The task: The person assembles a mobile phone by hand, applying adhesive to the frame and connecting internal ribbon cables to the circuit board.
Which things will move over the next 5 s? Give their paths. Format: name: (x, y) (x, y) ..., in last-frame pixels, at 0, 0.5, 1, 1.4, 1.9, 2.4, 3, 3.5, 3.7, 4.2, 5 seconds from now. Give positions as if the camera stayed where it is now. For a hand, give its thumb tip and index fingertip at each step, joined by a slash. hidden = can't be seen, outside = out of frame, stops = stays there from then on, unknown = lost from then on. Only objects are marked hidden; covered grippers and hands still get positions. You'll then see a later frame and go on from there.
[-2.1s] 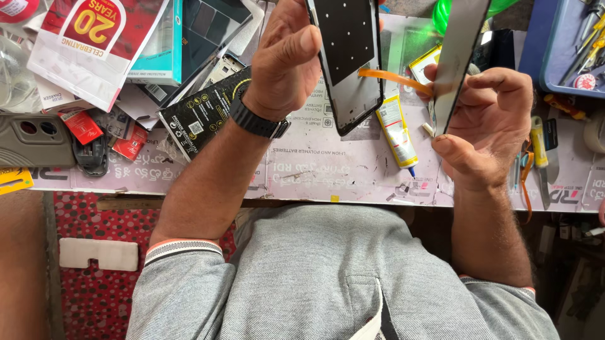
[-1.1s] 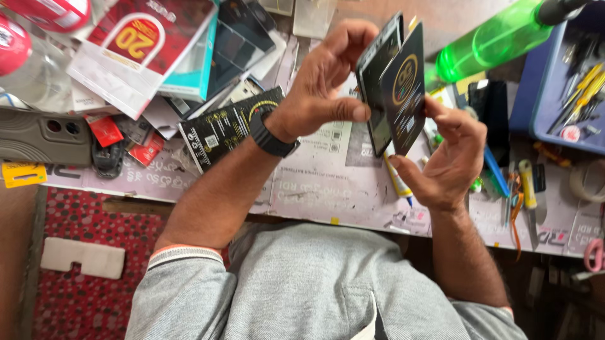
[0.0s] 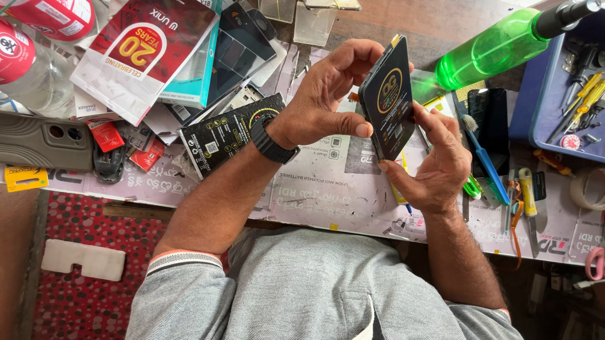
black phone display panel with printed film: (390, 99) (386, 102) (385, 105) (385, 112) (380, 107) (375, 96) (371, 99) (369, 104) (372, 106) (364, 117) (372, 130)
phone body frame: (372, 106) (370, 109) (370, 108) (376, 109) hidden hidden hidden (377, 94) (381, 95) (376, 105) (377, 117)
left hand: (367, 137)/(383, 62) (366, 141)/(385, 57) (364, 146)/(386, 64) (362, 153)/(391, 71) (361, 146)/(390, 75) (363, 95)/(368, 64) (342, 81)/(344, 49) (337, 90)/(335, 57) (344, 94)/(344, 57) (356, 114)/(366, 84) (373, 135)/(384, 115)
right hand: (383, 159)/(417, 108) (376, 161)/(400, 120) (370, 163)/(394, 120) (377, 161)/(395, 124) (381, 150)/(397, 123) (383, 141)/(404, 112) (417, 147)/(417, 134) (412, 149)/(416, 145) (411, 150)/(417, 146) (400, 153)/(412, 146) (389, 147)/(406, 142)

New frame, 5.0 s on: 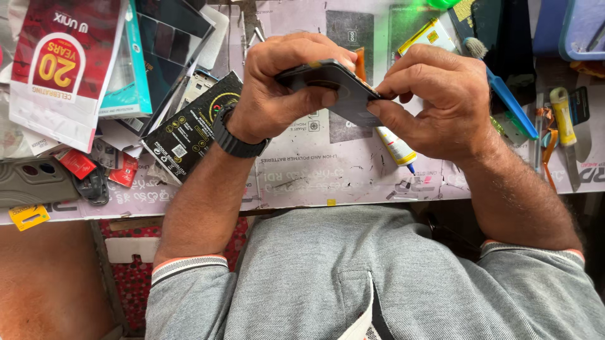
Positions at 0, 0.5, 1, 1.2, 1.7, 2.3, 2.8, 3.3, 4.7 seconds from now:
black phone display panel with printed film: (338, 91) (345, 95) (352, 91) (353, 102) (350, 108) (350, 113) (325, 92) (352, 92) (358, 70)
phone body frame: (340, 74) (338, 73) (349, 53) (353, 60) (348, 53) hidden hidden hidden hidden
left hand: (337, 99)/(342, 72) (348, 97)/(352, 69) (347, 79)/(345, 65) (349, 84)/(350, 69) (344, 67)/(346, 71) (346, 69)/(348, 74) (281, 31)/(282, 56) (304, 56)/(307, 68) (337, 88)/(333, 33)
right hand: (369, 104)/(386, 94) (365, 95)/(379, 79) (377, 84)/(383, 71) (383, 71)/(385, 58) (382, 61)/(379, 53) (377, 58)/(379, 65) (358, 102)/(369, 101) (380, 80)/(375, 86) (390, 55)/(389, 67)

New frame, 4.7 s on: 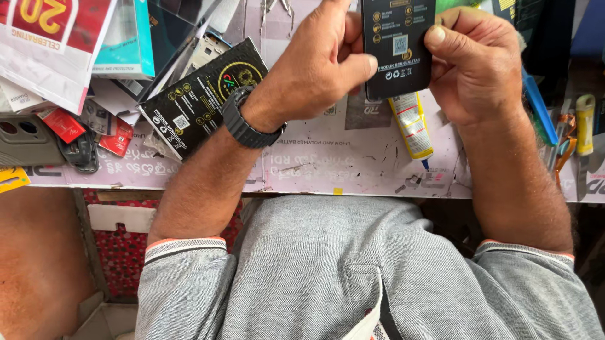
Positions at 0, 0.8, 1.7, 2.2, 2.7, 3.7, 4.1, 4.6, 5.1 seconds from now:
black phone display panel with printed film: (398, 42) (396, 49) (389, 8) (419, 40) (416, 67) (379, 61) (351, 71) (341, 81) (332, 81)
phone body frame: hidden hidden hidden hidden hidden (379, 59) (350, 69) (340, 80) (331, 80)
left hand: (372, 61)/outside (377, 49)/(370, 54) (382, 30)/outside (391, 86)/outside (382, 102)/(428, 37) (340, 71)/(340, 80) (312, 91)/(304, 83) (310, 95)/(307, 90) (302, 99)/(306, 80)
right hand: (437, 29)/(432, 44) (438, 26)/(432, 39) (408, 83)/(411, 33) (468, 17)/(462, 28) (476, 31)/outside (404, 60)/(409, 46) (409, 62)/(415, 51) (363, 84)/(369, 69) (370, 76)/(375, 66)

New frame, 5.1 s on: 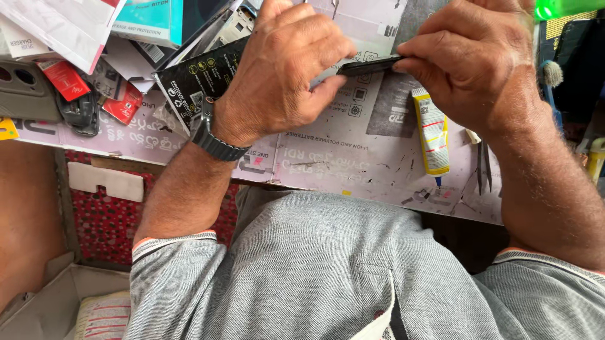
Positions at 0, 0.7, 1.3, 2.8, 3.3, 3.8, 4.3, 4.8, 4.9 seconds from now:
black phone display panel with printed film: (369, 65) (374, 71) (414, 69) (539, 21) stops
phone body frame: (369, 63) (369, 70) (384, 71) hidden hidden hidden hidden hidden hidden
yellow T7000 glue tube: (432, 134) (432, 134) (432, 134) (432, 134) (411, 85) (465, 119) (444, 115) (404, 78) (406, 78)
small white glue cap: (473, 136) hidden hidden (447, 115) (481, 124) (525, 137) (511, 114) (434, 114) (422, 114)
left hand: (335, 79)/(345, 58) (345, 82)/(343, 76) (357, 83)/(355, 75) (317, 71)/(302, 73) (419, 136)/(419, 132) (450, 142)/(479, 101) (430, 145)/(474, 93) (414, 103)/(419, 71) (424, 103)/(423, 69)
right hand: (408, 66)/(416, 56) (398, 73)/(409, 63) (405, 80)/(420, 68) (453, 118)/(453, 109) (464, 128)/(465, 116) (549, 142)/(555, 124) (535, 123)/(531, 107) (413, 123)/(423, 116) (418, 123)/(430, 109)

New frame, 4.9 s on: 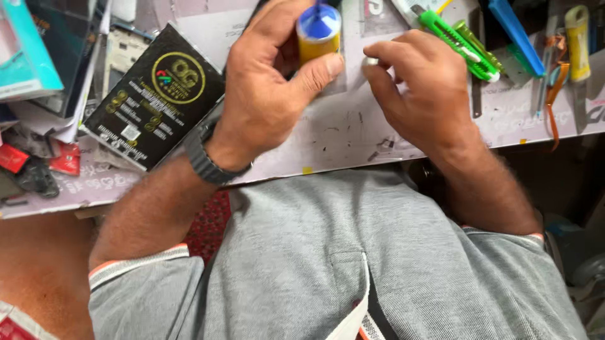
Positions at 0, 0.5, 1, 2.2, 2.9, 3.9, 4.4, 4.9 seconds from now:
yellow T7000 glue tube: (319, 36) (564, 61) (460, 72) (421, 57) (421, 59) (411, 46) (403, 42) (410, 41)
small white glue cap: (370, 63) (378, 71) (388, 81) (375, 59) (377, 60) (355, 47) (368, 40) (379, 34)
left hand: (341, 62)/(328, 21) (387, 69)/(394, 67) (358, 87)/(375, 75) (372, 53)/(366, 48) (373, 54)/(369, 50) (358, 40)/(348, 36) (379, 35)/(342, 45) (389, 38)/(342, 43)
right hand: (365, 76)/(372, 58) (512, 92)/(583, 15) (425, 106)/(444, 43) (386, 77)/(426, 12) (385, 82)/(423, 14) (401, 48)/(420, 8) (399, 48)/(407, 10) (404, 41)/outside

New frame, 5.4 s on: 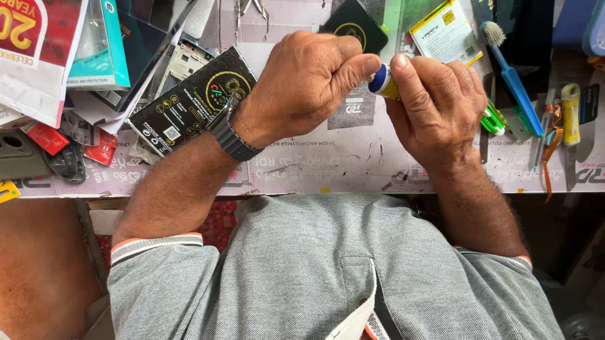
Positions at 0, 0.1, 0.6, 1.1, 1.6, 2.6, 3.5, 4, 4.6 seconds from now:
black phone display panel with printed film: (354, 26) (354, 26) (354, 26) (339, 55) (337, 53) (360, 64) (367, 97) (365, 104) (354, 71)
yellow T7000 glue tube: (386, 81) (385, 80) (389, 83) (488, 84) (517, 98) stops
small white glue cap: hidden hidden hidden (471, 60) (519, 51) stops
left hand: (374, 66)/(342, 80) (374, 65)/(343, 76) (377, 75)/(353, 75) (332, 62)/(319, 15) (330, 76)/(305, 25) (361, 55)/(357, 45) (366, 106)/(367, 92) (367, 105)/(360, 95) (347, 44)/(356, 39)
right hand: (384, 83)/(394, 56) (384, 83)/(394, 56) (386, 86)/(395, 58) (476, 103)/(508, 69) (366, 99)/(383, 55) (385, 51)/(380, 27) (394, 74)/(398, 54) (394, 52)/(391, 50) (383, 68)/(406, 11)

